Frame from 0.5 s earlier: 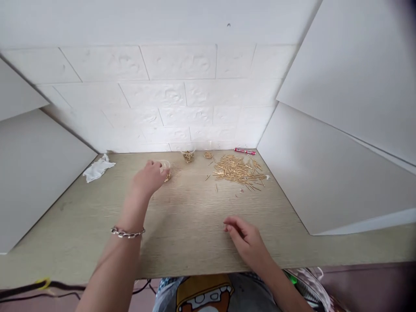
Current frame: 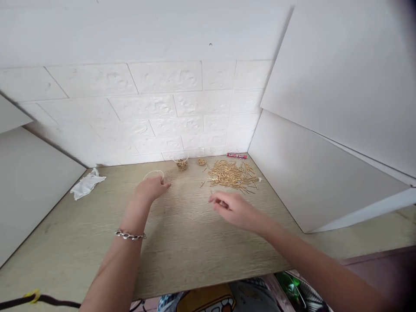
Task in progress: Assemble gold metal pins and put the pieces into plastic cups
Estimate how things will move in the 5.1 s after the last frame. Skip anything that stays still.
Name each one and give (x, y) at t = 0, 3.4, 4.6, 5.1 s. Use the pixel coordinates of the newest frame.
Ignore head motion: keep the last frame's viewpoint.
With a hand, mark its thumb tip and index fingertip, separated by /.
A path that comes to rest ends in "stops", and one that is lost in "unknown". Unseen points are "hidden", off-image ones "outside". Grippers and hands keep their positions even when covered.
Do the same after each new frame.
right hand: (216, 206)/(209, 205) (212, 109)/(199, 104) (179, 167)/(180, 166) (180, 165)/(181, 165)

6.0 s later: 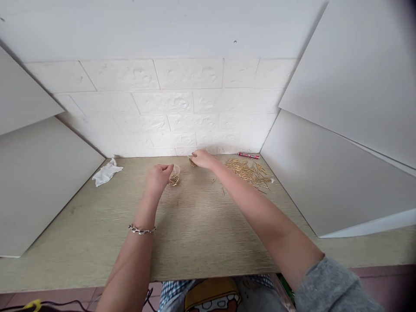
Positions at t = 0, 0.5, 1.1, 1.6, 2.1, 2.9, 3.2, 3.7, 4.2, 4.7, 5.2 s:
thin gold metal pin: hidden hidden hidden (200, 167) (214, 183) stops
left hand: (174, 165)/(173, 172) (178, 163)/(175, 163) (172, 160)/(170, 155) (199, 172)/(201, 168) (219, 188)/(216, 180) (219, 185)/(218, 193) (218, 185)/(216, 192) (219, 186)/(221, 192) (216, 187)/(217, 193) stops
right hand: (193, 158)/(193, 161) (198, 153)/(193, 152) (198, 154)/(192, 151) (215, 178)/(215, 181) (217, 186)/(217, 186) (218, 187)/(217, 188) (219, 186)/(216, 184) (220, 186)/(216, 185) stops

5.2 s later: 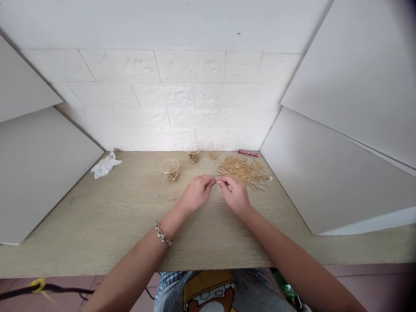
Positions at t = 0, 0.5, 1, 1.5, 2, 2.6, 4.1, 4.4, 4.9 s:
left hand: (214, 182)/(216, 187) (214, 183)/(216, 189) (220, 185)/(221, 192) (222, 186)/(223, 193) (221, 185)/(221, 192) (220, 185)/(220, 193) (212, 176)/(214, 181) stops
right hand: (221, 182)/(217, 183) (220, 182)/(218, 185) (223, 177)/(226, 188) (223, 177)/(224, 189) (223, 178)/(225, 189) (222, 178)/(224, 190) (219, 183)/(219, 187) (218, 184)/(216, 183) (220, 182)/(218, 182)

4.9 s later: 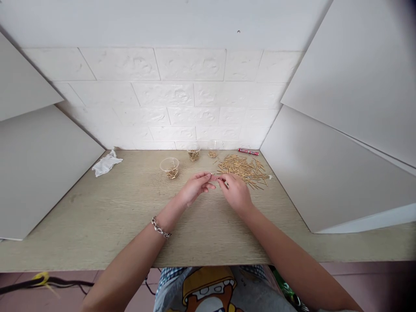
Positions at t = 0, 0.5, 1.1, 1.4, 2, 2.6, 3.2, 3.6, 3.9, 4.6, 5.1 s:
left hand: (213, 176)/(214, 178) (216, 179)/(217, 183) (221, 183)/(221, 189) (221, 183)/(220, 190) (218, 183)/(218, 190) stops
right hand: (220, 180)/(218, 180) (223, 176)/(223, 182) (220, 176)/(222, 186) stops

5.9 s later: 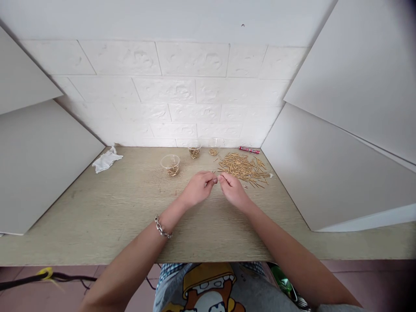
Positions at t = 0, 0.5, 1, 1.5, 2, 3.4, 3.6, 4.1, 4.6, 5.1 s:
left hand: (215, 180)/(216, 186) (217, 176)/(218, 182) (216, 174)/(219, 176) (214, 177)/(220, 179) (206, 177)/(212, 180) (213, 176)/(213, 171) (208, 174)/(209, 165) (207, 183)/(215, 171) (215, 176)/(217, 170) (209, 172)/(211, 169)
right hand: (219, 177)/(224, 186) (225, 169)/(222, 181) (218, 179)/(212, 173) (219, 177)/(215, 176) (218, 180)/(217, 184) (220, 175)/(221, 182) (219, 180)/(217, 183) (218, 176)/(217, 182) (216, 174)/(216, 182) (216, 148)/(212, 144)

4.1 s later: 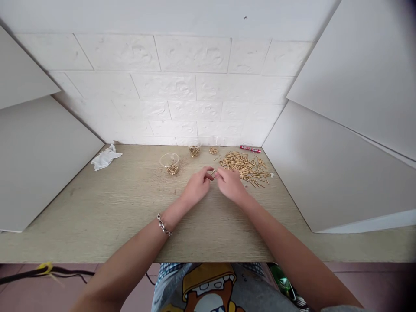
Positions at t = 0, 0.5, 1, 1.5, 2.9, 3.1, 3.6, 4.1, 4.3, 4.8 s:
tiny gold metal tip: hidden hidden hidden hidden (217, 178) (216, 178) (216, 176) (215, 174) (219, 170) (220, 169)
left hand: (206, 182)/(215, 170) (215, 176)/(216, 169) (208, 171)/(211, 167) (212, 173)/(211, 173) (212, 177)/(215, 176) (214, 179)/(218, 181) (214, 178)/(215, 181) (214, 175)/(214, 177) (214, 174)/(214, 178) (213, 174)/(215, 170)
right hand: (217, 175)/(217, 181) (215, 173)/(215, 181) (216, 146)/(212, 142) (208, 153)/(214, 152) (219, 179)/(212, 169) (217, 182)/(211, 166) (216, 177)/(211, 167) (216, 175)/(214, 175) (222, 169)/(220, 173) (220, 170)/(218, 172)

